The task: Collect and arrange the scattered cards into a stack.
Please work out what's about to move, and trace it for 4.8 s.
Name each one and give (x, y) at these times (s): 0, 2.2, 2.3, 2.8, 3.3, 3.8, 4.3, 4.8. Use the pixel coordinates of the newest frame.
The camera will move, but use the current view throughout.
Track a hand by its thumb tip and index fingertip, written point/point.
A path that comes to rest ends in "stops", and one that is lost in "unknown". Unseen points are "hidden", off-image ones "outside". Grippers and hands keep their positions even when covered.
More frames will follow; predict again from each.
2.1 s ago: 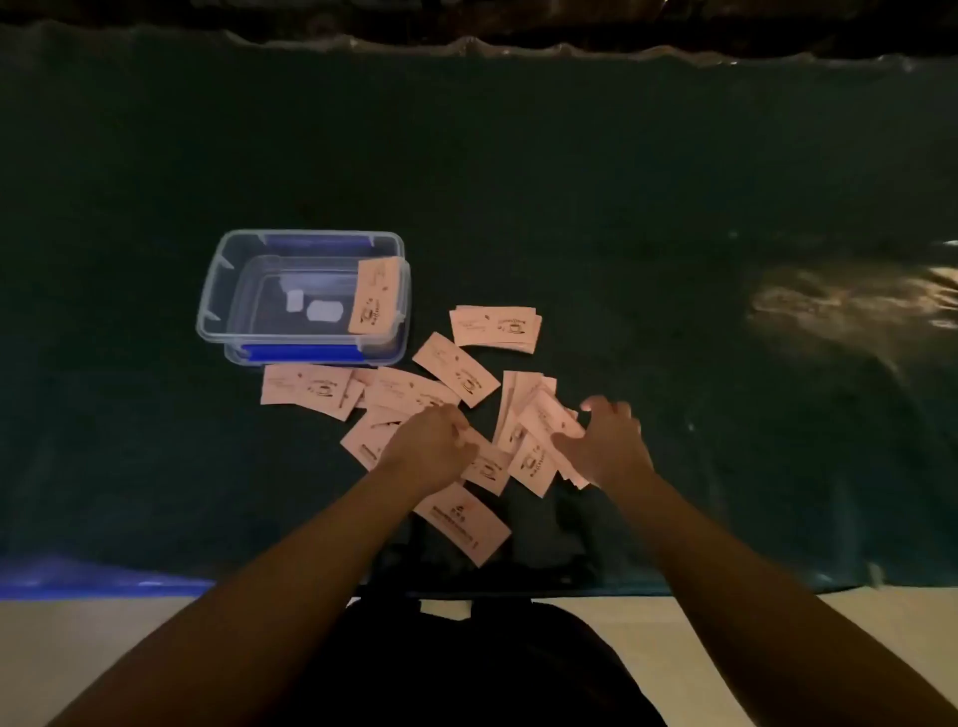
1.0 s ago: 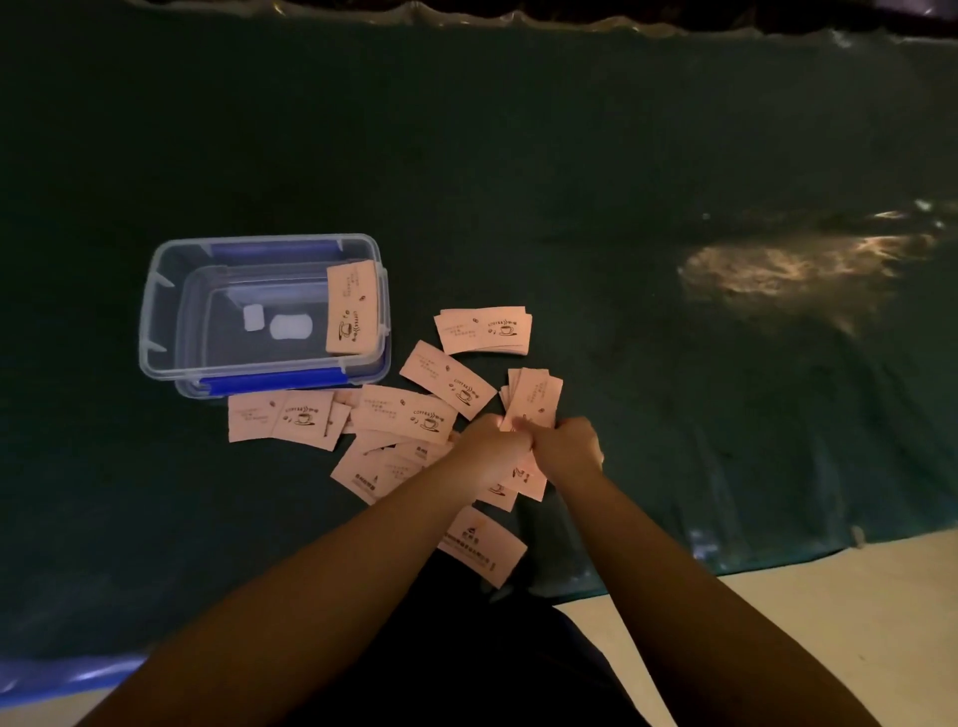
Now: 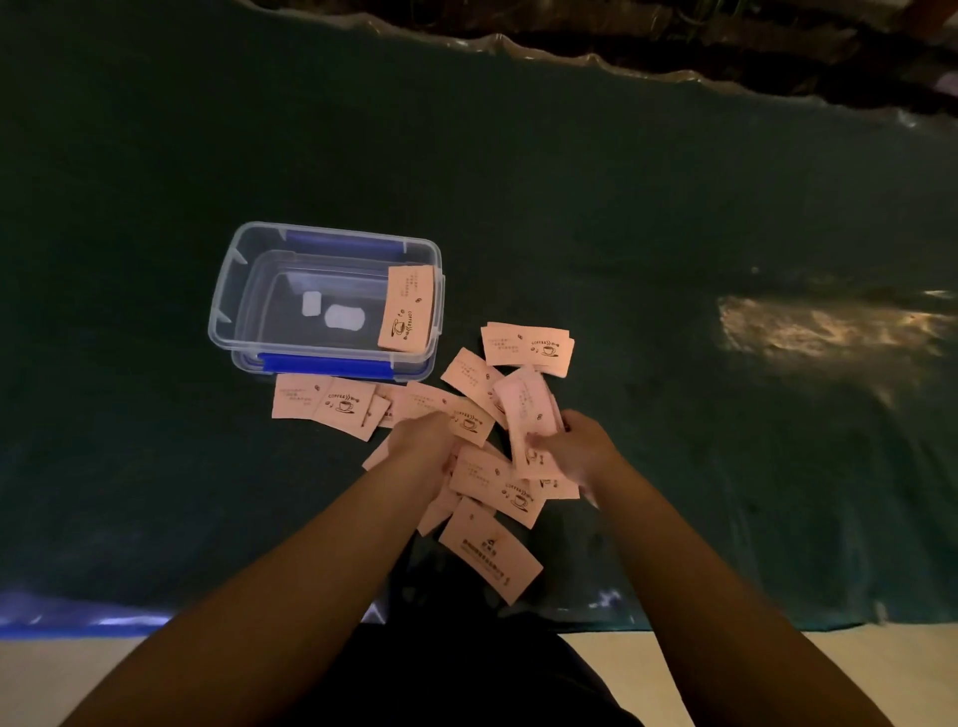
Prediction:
stack of pink printed cards: (531, 423) (484, 409) (490, 410) (529, 430) (557, 490) (567, 475) (528, 450) (520, 462)
left hand: (442, 421)/(446, 428) (468, 404)/(467, 408) (475, 394)/(474, 400) (493, 475)/(491, 460) (478, 579)/(494, 518) (496, 516)/(475, 444) (486, 509)/(484, 442) (500, 472)/(486, 422)
right hand: (527, 438)/(539, 422) (476, 403)/(486, 379) (475, 401)/(488, 376) (520, 434)/(524, 415) (545, 491)/(548, 473) (552, 472)/(557, 448) (517, 457)/(520, 428) (506, 471)/(520, 436)

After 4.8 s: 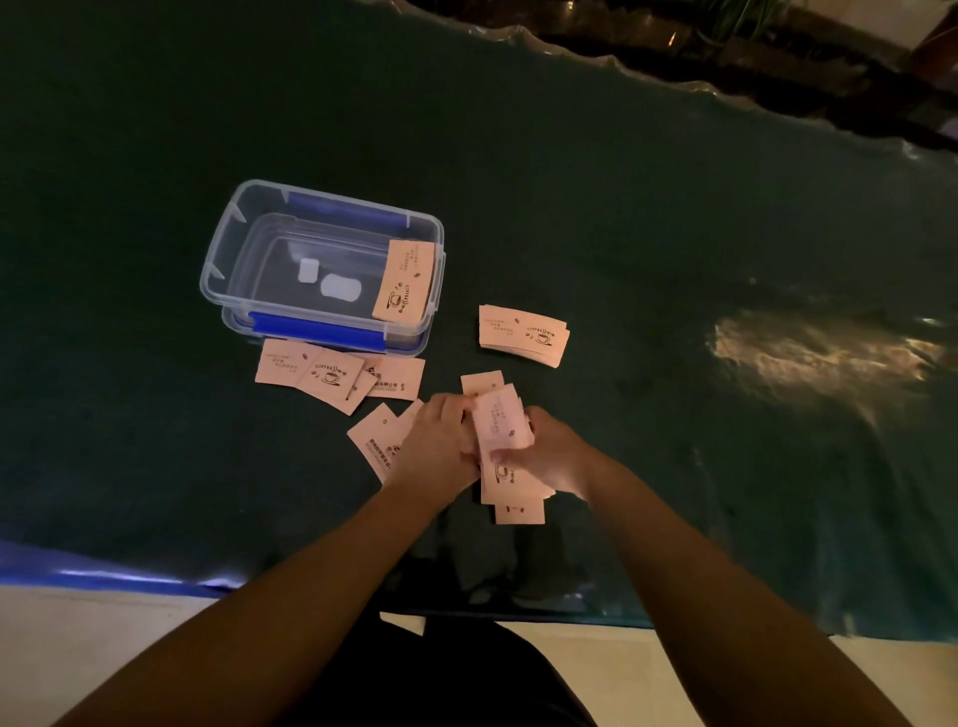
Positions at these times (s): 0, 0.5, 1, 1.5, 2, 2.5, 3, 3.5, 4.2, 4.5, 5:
stack of pink printed cards: (504, 447) (520, 419) (468, 414) (449, 426) (455, 435) (467, 418) (430, 381) (437, 398) (462, 428) (453, 418) (457, 429)
left hand: (484, 454)/(473, 404) (382, 458)/(340, 433) (412, 435)/(381, 416) (411, 408)/(408, 427) (426, 422)/(443, 429) (313, 377)/(255, 362) (362, 385)/(297, 358) (372, 385)/(316, 369) (395, 399)/(398, 369) (414, 386)/(427, 387) (472, 398)/(460, 401)
right hand: (489, 454)/(507, 422) (513, 415)/(516, 399) (460, 411)/(466, 396) (434, 413)/(444, 395) (432, 423)/(468, 399) (457, 411)/(468, 401) (422, 374)/(426, 360) (427, 392)/(431, 373) (454, 429)/(464, 401) (449, 413)/(453, 390) (443, 405)/(457, 372)

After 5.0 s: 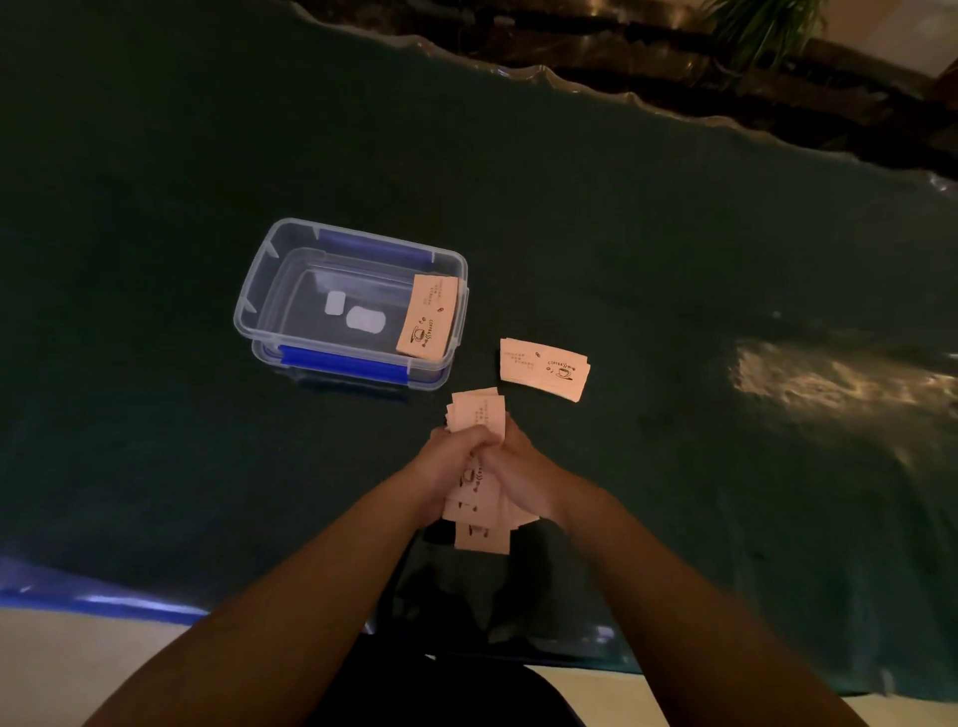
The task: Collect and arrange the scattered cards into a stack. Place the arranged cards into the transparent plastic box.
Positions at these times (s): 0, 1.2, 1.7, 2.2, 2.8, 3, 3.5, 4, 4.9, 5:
stack of pink printed cards: (477, 465) (552, 398) (555, 357) (545, 362) (547, 363) (546, 371) (545, 371) (563, 377) (547, 382) (543, 387)
left hand: (493, 434)/(480, 435) (535, 387)/(520, 381) (545, 339)/(517, 351) (538, 341)/(512, 344) (541, 343)/(518, 349) (541, 352)/(524, 351) (564, 366)/(547, 349) (567, 411)/(568, 339) (562, 437)/(527, 334) (564, 441)/(521, 339)
right hand: (464, 441)/(478, 405) (577, 408)/(588, 385) (580, 357)/(578, 351) (564, 355)/(570, 360) (567, 357)/(571, 366) (569, 373)/(564, 373) (565, 396)/(547, 391) (572, 409)/(572, 353) (545, 396)/(563, 356) (550, 393)/(563, 358)

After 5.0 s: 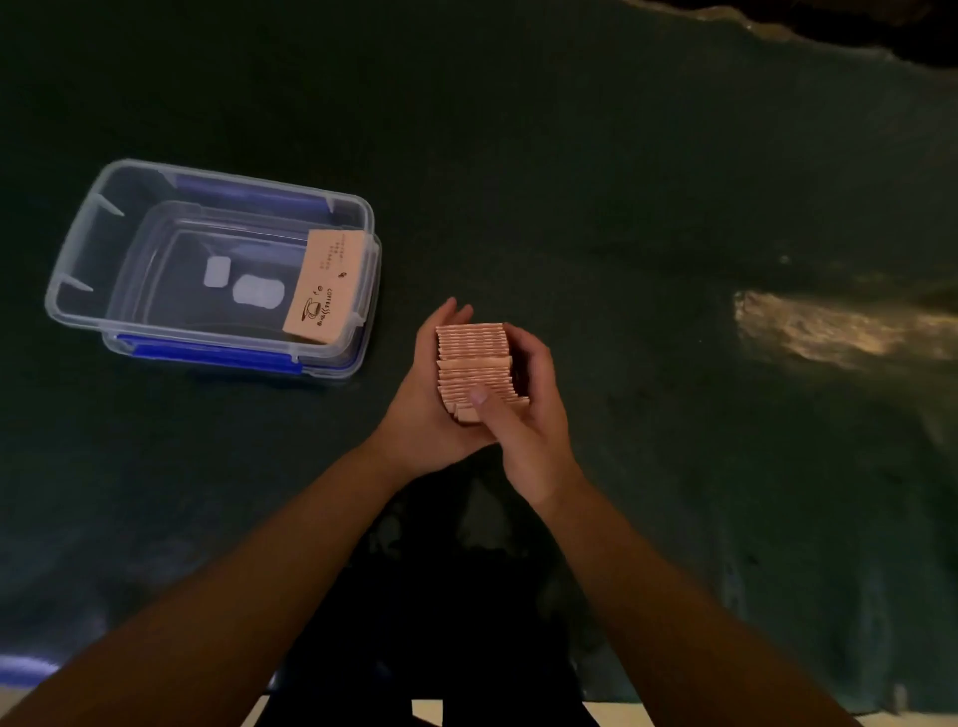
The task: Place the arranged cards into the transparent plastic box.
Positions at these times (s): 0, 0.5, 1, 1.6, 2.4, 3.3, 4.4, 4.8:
stack of pink printed cards: (476, 370) (478, 368) (471, 360) (472, 360) (450, 352) (496, 391) stops
left hand: (507, 437)/(452, 309) (505, 425)/(451, 310) (504, 414)/(439, 301) (505, 416)/(469, 322) (477, 397)/(449, 315) (489, 425)/(461, 332) (450, 343)/(470, 331) (416, 340)/(472, 360)
right hand: (475, 382)/(501, 331) (494, 343)/(500, 315) (491, 342)/(495, 304) (495, 317)/(484, 314) (454, 395)/(485, 319) (504, 421)/(541, 349) (554, 364)/(546, 352) (568, 373)/(539, 363)

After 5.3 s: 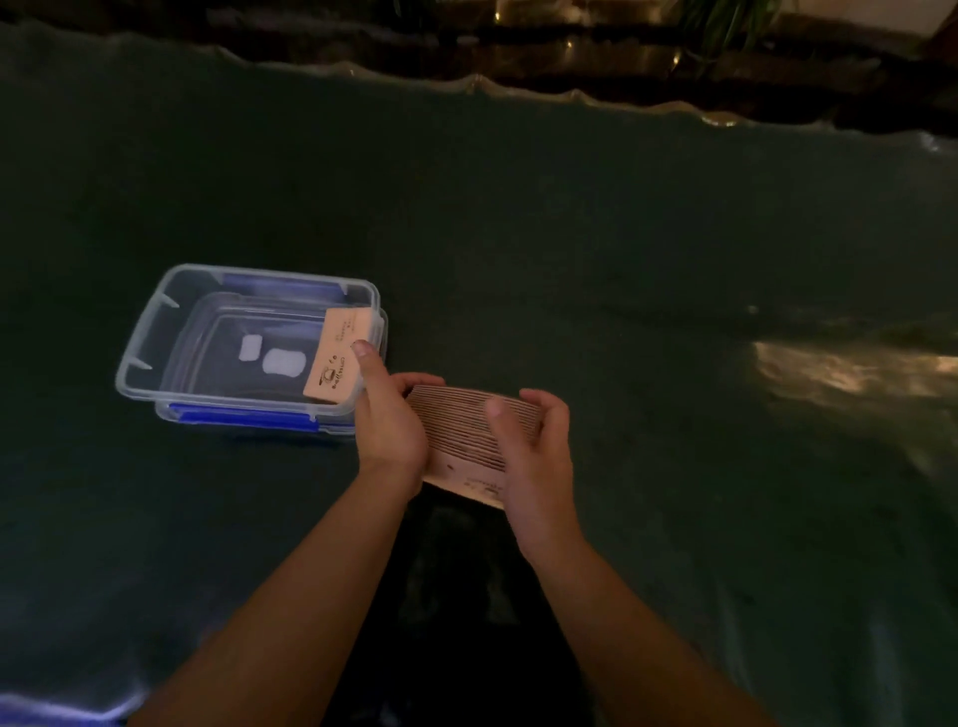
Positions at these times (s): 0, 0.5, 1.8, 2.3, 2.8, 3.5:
stack of pink printed cards: (469, 439) (335, 404) (255, 330) (277, 340) (288, 337) (277, 332)
left hand: (354, 339)/(445, 375) (165, 250)/(297, 317) (250, 297)/(273, 313) (272, 311)/(292, 333) (274, 322)/(290, 342) (268, 319)/(285, 323)
right hand: (486, 403)/(509, 390) (309, 440)/(377, 349) (245, 333)/(252, 337) (269, 329)/(288, 341) (280, 341)/(305, 333) (280, 332)/(290, 335)

